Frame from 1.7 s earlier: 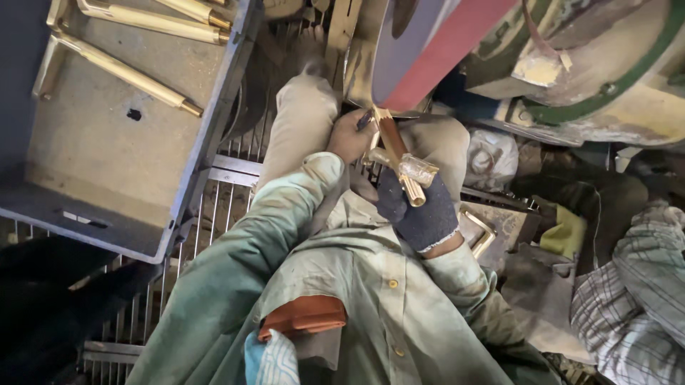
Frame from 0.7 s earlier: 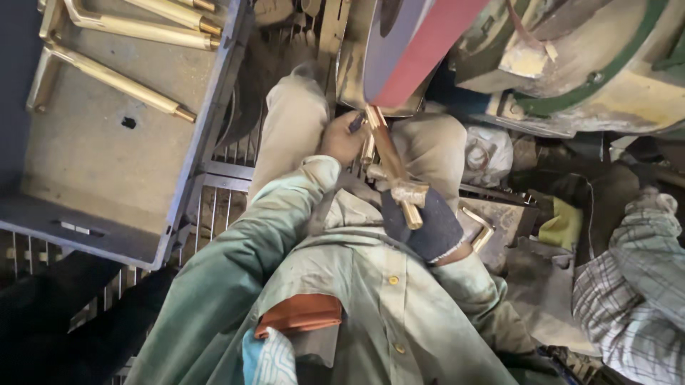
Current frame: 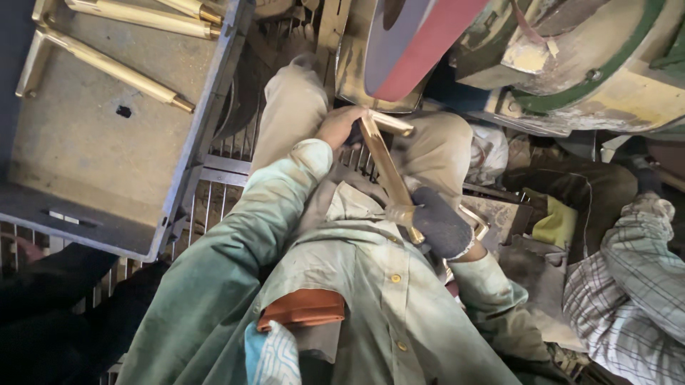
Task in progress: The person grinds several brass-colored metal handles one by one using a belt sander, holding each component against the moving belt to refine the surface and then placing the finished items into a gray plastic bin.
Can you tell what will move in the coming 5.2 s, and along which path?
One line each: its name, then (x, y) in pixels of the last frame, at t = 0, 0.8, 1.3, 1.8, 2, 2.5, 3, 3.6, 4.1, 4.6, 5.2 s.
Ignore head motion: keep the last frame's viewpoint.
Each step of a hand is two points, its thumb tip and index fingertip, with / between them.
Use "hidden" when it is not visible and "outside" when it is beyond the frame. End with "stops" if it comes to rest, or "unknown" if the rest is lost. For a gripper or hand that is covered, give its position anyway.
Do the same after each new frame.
L-shaped brass handle: (387, 171) (379, 134) (384, 147) (379, 142) (384, 151) (384, 151) (381, 148) (391, 170) (386, 153) stops
small dark cloth pad: (354, 133) (357, 119) (361, 127) (358, 126) (359, 123) (357, 123) (357, 124) (357, 132) (350, 125) stops
left hand: (363, 106)/(369, 116) (353, 98)/(365, 98) (355, 102)/(367, 100) (353, 102)/(361, 101) (354, 105)/(365, 107) (352, 107)/(364, 108) (353, 104)/(362, 103) (362, 109)/(368, 109) (365, 125)/(360, 118) (361, 121)/(356, 114) (355, 120)/(353, 110)
right hand: (393, 209)/(397, 216) (364, 164)/(367, 162) (387, 164)/(386, 176) (383, 150)/(388, 166) (390, 172)/(386, 185) (393, 170)/(387, 185) (396, 160)/(391, 179) (390, 216)/(389, 200) (385, 177)/(388, 189) (393, 164)/(392, 175) (390, 168)/(382, 176)

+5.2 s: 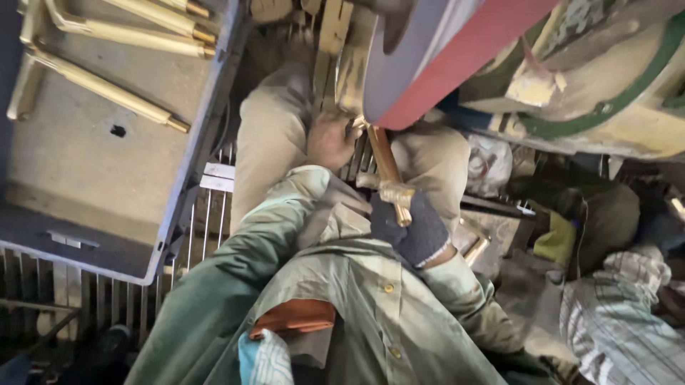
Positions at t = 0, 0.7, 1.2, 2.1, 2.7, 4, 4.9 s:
L-shaped brass handle: (386, 167) (386, 165) (387, 162) (414, 173) (423, 154) (419, 139) (516, 211)
small dark cloth pad: (350, 130) hidden hidden (353, 158) (361, 140) (351, 152) (337, 148)
left hand: (357, 130)/(355, 120) (356, 128)/(357, 115) (359, 124)/(357, 112) (374, 156)/(365, 140) (376, 148)/(372, 121) (366, 166)/(364, 141) (356, 143)/(362, 134)
right hand: (394, 192)/(386, 201) (391, 190)/(380, 199) (393, 193)/(366, 189) (438, 209)/(449, 191) (454, 166)/(464, 166) (439, 159)/(464, 150) (485, 237)/(493, 241)

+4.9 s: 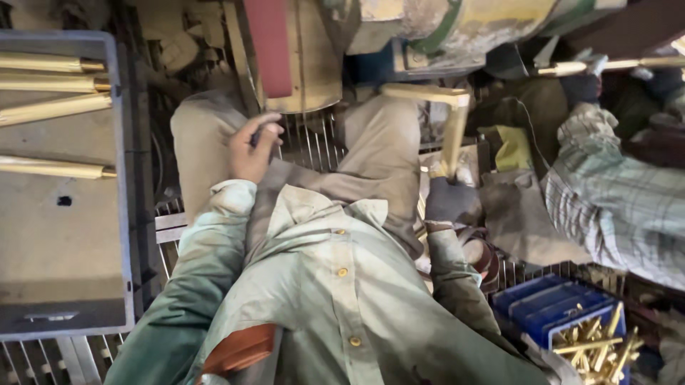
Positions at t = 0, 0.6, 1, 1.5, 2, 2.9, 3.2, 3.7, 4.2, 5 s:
L-shaped brass handle: (454, 137) (452, 188) stops
L-shaped brass handle: (48, 109) (48, 109) (48, 109) (48, 109) (48, 109) (34, 119) (8, 134) (72, 131) (258, 146) (285, 147)
small dark cloth pad: (258, 136) (227, 137) (185, 147) (75, 170) (60, 155) (32, 127) outside outside (179, 153) (237, 171)
left hand: (273, 125)/(278, 116) (251, 128)/(243, 125) (198, 134)/(194, 131) (87, 147)/(87, 150) (83, 118)/(60, 98) (39, 125)/(5, 101) outside outside (143, 118)/(178, 107) (245, 150)/(247, 133)
right hand: (436, 172)/(447, 174) (443, 209)/(439, 222) (355, 171)/(366, 174) (334, 163)/(342, 156) (334, 157)/(334, 142) (337, 159)/(335, 137) (340, 159)/(335, 139) (338, 161)/(332, 137) (317, 182)/(315, 157) (337, 177)/(346, 155)

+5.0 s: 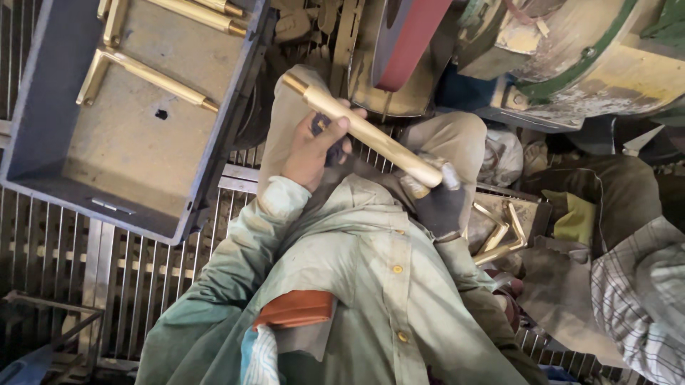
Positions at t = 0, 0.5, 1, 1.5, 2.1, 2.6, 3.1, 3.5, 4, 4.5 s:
L-shaped brass handle: (369, 134) (416, 126) (445, 133) (438, 141) (437, 130) (433, 126) (433, 122) stops
small dark cloth pad: (326, 137) (303, 135) (283, 133) (352, 103) (362, 117) (362, 118) (359, 117) stops
left hand: (343, 121)/(347, 108) (288, 115)/(290, 105) (299, 133)/(292, 121) (369, 89)/(371, 95) (363, 87)/(368, 96) (360, 85)/(365, 92) (356, 83)/(360, 94) (355, 85)/(360, 93) stops
right hand: (406, 178)/(422, 161) (459, 175)/(478, 155) (484, 182)/(501, 162) (481, 175)/(488, 160) (476, 147)/(487, 135) (482, 145)/(479, 139) (495, 142)/(486, 138) (478, 140)/(482, 127) (502, 133)/(486, 130) (476, 136)/(487, 118)

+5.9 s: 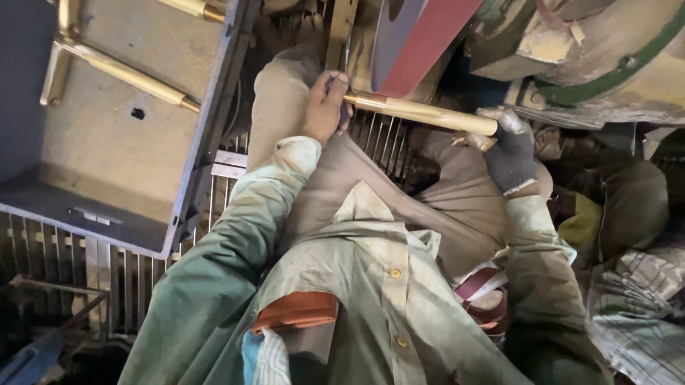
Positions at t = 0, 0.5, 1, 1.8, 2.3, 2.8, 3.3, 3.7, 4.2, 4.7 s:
L-shaped brass handle: (424, 113) (405, 110) (414, 115) (401, 112) (402, 113) (394, 111) (395, 112) (388, 109) (389, 107) (380, 105)
small dark cloth pad: (344, 112) (342, 113) (335, 110) (332, 110) (325, 106) (320, 104) (319, 105) (318, 103) (308, 99) (306, 99)
left hand: (343, 76)/(349, 81) (338, 78)/(344, 85) (330, 77)/(337, 84) (327, 78)/(333, 86) (321, 77)/(328, 86) (318, 77)/(323, 85) (314, 76)/(320, 85) (316, 76)/(321, 85) (304, 72)/(311, 80) (305, 70)/(311, 81)
right hand: (467, 135)/(480, 116) (475, 117)/(463, 124) (460, 140)/(469, 120) (473, 130)/(466, 118) (448, 135)/(454, 116) (470, 126)/(462, 113) (447, 133)/(450, 113) (476, 98)/(453, 116) (437, 130)/(446, 106) (463, 102)/(442, 114)

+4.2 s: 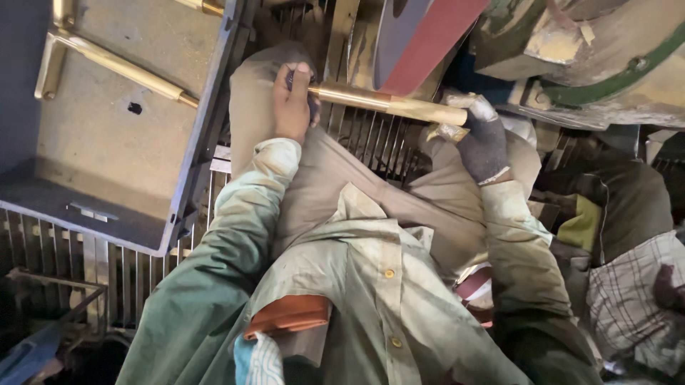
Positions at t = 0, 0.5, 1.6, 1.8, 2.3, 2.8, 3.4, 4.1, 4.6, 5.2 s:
L-shaped brass handle: (390, 104) (380, 102) (373, 100) (377, 102) (368, 100) (368, 101) (364, 99) (360, 106) (358, 102) (355, 94)
small dark cloth pad: (306, 94) (304, 93) (295, 94) (294, 95) (292, 92) (290, 93) (286, 88) (279, 93) (270, 93) (271, 85)
left hand: (303, 65)/(309, 74) (303, 63)/(309, 75) (293, 67)/(299, 76) (287, 67)/(294, 74) (284, 62)/(292, 72) (283, 64)/(289, 69) (280, 67)/(285, 70) (280, 66)/(280, 64) (281, 80)/(271, 72) (285, 67)/(276, 61)
right hand: (439, 130)/(449, 105) (466, 101)/(443, 112) (465, 92)/(446, 103) (440, 129)/(442, 105) (430, 119)/(431, 106) (444, 115)/(436, 108) (426, 118)/(423, 107) (413, 134)/(418, 112) (410, 132)/(419, 107) (413, 119)/(416, 102)

